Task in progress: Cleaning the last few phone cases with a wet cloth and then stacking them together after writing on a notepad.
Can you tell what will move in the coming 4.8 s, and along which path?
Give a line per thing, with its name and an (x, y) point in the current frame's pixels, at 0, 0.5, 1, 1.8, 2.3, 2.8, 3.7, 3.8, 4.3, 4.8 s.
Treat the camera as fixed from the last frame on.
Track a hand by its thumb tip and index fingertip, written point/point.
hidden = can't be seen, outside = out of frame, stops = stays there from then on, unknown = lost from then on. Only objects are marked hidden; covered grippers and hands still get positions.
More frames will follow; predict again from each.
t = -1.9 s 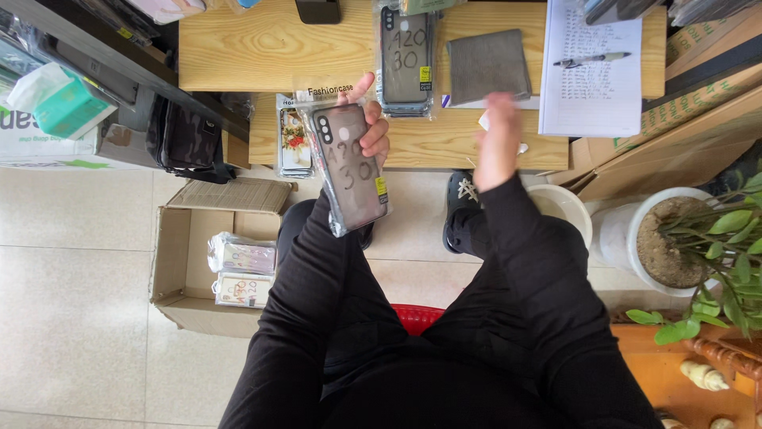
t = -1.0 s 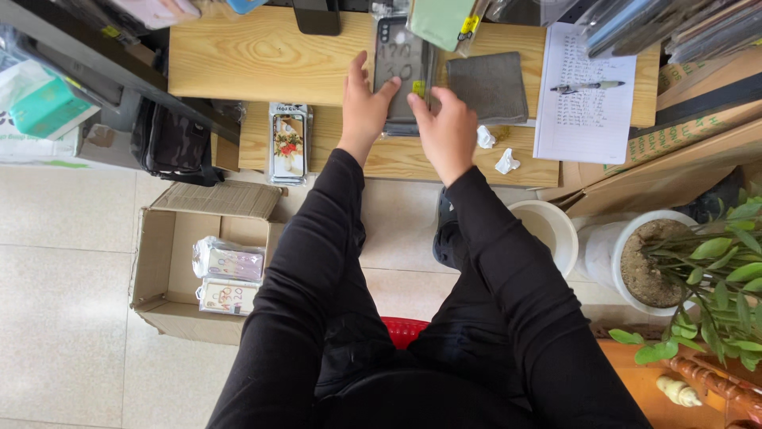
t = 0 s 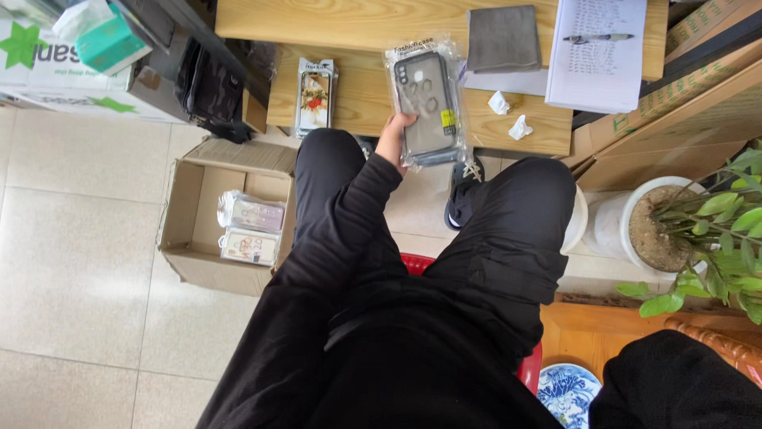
stack of packaged phone cases: (429, 105) (334, 176) (354, 196) (362, 194) (398, 234) (403, 232) stops
left hand: (418, 119)/(415, 107) (335, 229)/(321, 198) (347, 247)/(309, 184) (362, 227)/(372, 228) (366, 216)/(420, 200) (357, 231)/(401, 215) (354, 229)/(382, 225) (353, 229)/(382, 227) (357, 226)/(387, 227) (362, 225)/(386, 229)

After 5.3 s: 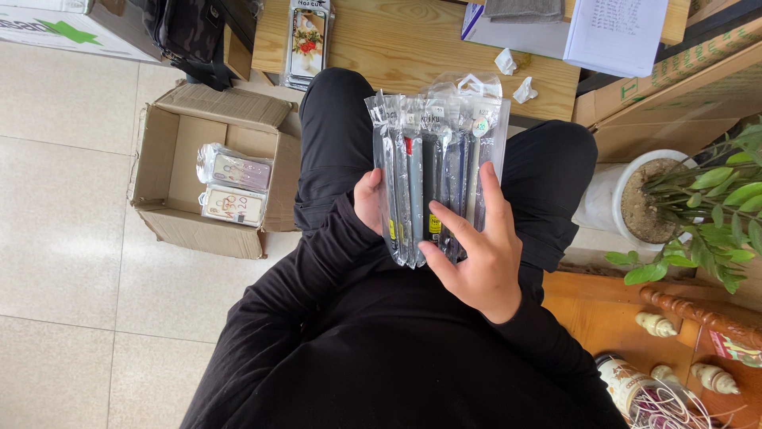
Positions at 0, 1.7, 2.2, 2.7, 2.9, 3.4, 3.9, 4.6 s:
stack of packaged phone cases: (436, 176) (377, 136) (350, 123) (345, 83) (346, 76) (328, 99) (334, 97) (421, 142)
left hand: (376, 173)/(405, 176) (378, 214)/(321, 129) (349, 193)/(345, 158) (347, 80)/(361, 55) (329, 57)/(373, 38) (334, 85)/(356, 60) (329, 78)/(357, 57) (386, 96)/(434, 91)
right hand: (431, 241)/(432, 212) (367, 200)/(420, 104) (393, 203)/(424, 103) (540, 88)/(542, 84) (496, 82)/(501, 68) (533, 73)/(545, 64) (511, 70)/(514, 78) (493, 112)/(492, 110)

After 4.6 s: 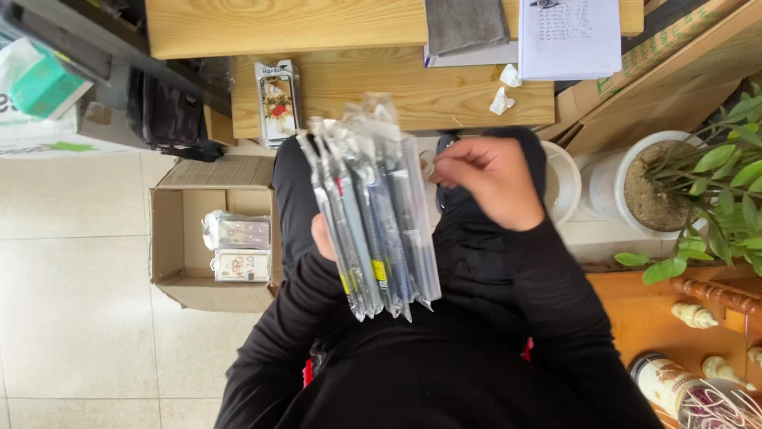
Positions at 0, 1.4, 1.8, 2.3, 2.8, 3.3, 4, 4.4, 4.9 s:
stack of packaged phone cases: (371, 214) (372, 232) (398, 235) (415, 215) (358, 210) (379, 211) (396, 200) (397, 138) (387, 15)
ballpoint pen: (554, 2) (554, 2) (554, 2) (554, 2) (554, 2) (554, 2) hidden hidden outside
thin rubber band: (429, 167) hidden (472, 244) (356, 293) (422, 228) (386, 227) hidden hidden hidden
left hand: (329, 179)/(373, 166) (334, 235)/(374, 218) (393, 268)/(386, 220) (410, 255)/(385, 216) (351, 222)/(349, 200) (393, 222)/(359, 195) (391, 229)/(342, 166) (385, 135)/(362, 101) outside
right hand: (441, 167)/(439, 165) (486, 230)/(482, 228) (444, 285)/(476, 172) (372, 323)/(337, 300) (445, 224)/(455, 246) (388, 241)/(414, 163) (408, 239)/(439, 160) (446, 170)/(443, 115) (566, 9)/outside

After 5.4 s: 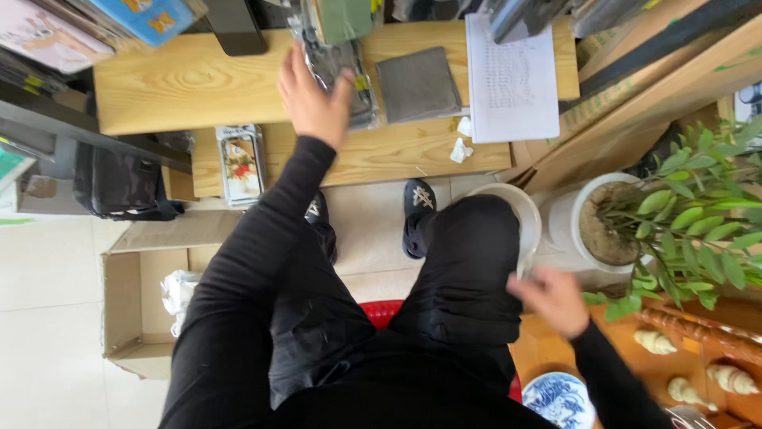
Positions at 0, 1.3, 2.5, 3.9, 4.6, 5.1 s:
lined notepad: (513, 79) (513, 79) (509, 82) (378, 195) (360, 131) (361, 116)
ballpoint pen: (524, 269) (344, 231) (515, 145) (467, 339) (468, 191) (424, 130)
left hand: (353, 87)/(309, 65) (300, 315)/(239, 258) (312, 298)/(240, 248) (382, 344)/(360, 299) (347, 226)/(334, 188) (350, 181)/(343, 159)
right hand: (511, 287)/(530, 301) (336, 235)/(358, 232) (508, 121)/(491, 136) (439, 311)/(447, 301) (443, 189)/(439, 186) (462, 86)/(421, 135)

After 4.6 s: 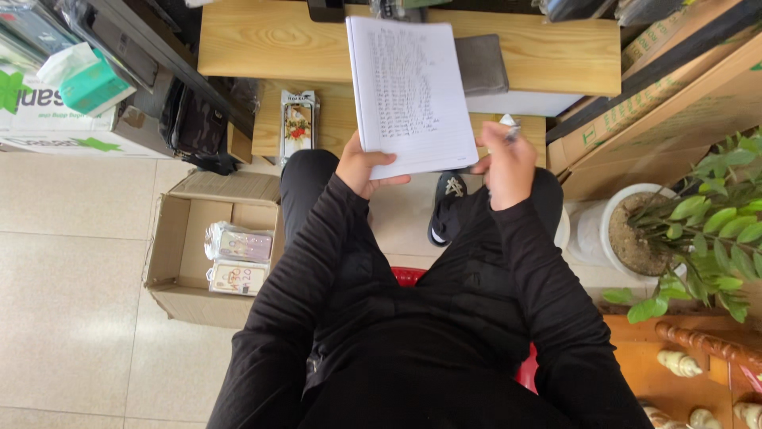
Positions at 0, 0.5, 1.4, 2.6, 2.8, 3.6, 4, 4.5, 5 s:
lined notepad: (412, 98) (407, 35) (399, 10) (395, 23) (379, 16) outside outside outside outside
ballpoint pen: (510, 137) (479, 65) (448, 80) (437, 114) (436, 129) (457, 96) (462, 83) (452, 96) (454, 94)
left hand: (396, 160)/(388, 129) (401, 130)/(396, 113) (415, 130)/(406, 118) (410, 142)/(403, 126) (401, 152)/(393, 133) (422, 95)/(420, 78) (421, 91)/(421, 88) (425, 107)/(426, 92) (425, 105)/(425, 89)
right hand: (487, 132)/(483, 134) (519, 26)/(477, 70) (438, 74)/(426, 78) (406, 103)/(415, 116) (399, 120)/(410, 134) (426, 70)/(431, 81) (428, 63)/(432, 73) (423, 70)/(429, 80) (424, 68)/(430, 80)

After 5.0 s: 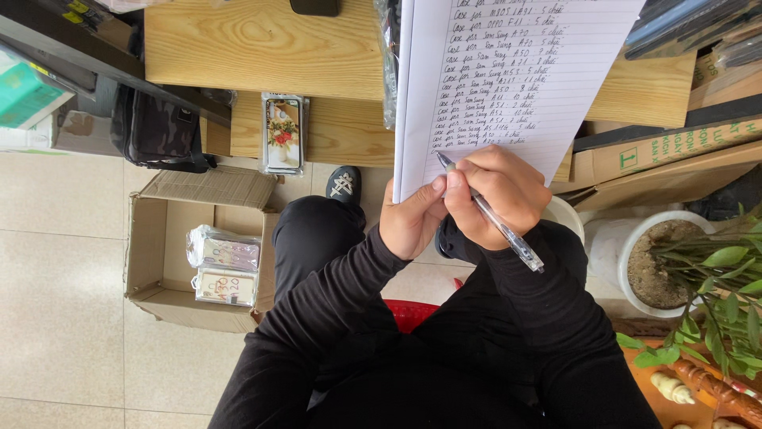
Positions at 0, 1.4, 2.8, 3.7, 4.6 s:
ballpoint pen: (489, 212) (496, 214) (501, 210) (510, 210) (519, 213)
right hand: (450, 172)/(455, 179) (462, 169)/(468, 183) (466, 163)/(472, 183) (478, 162)/(480, 182) (487, 160)/(493, 190)

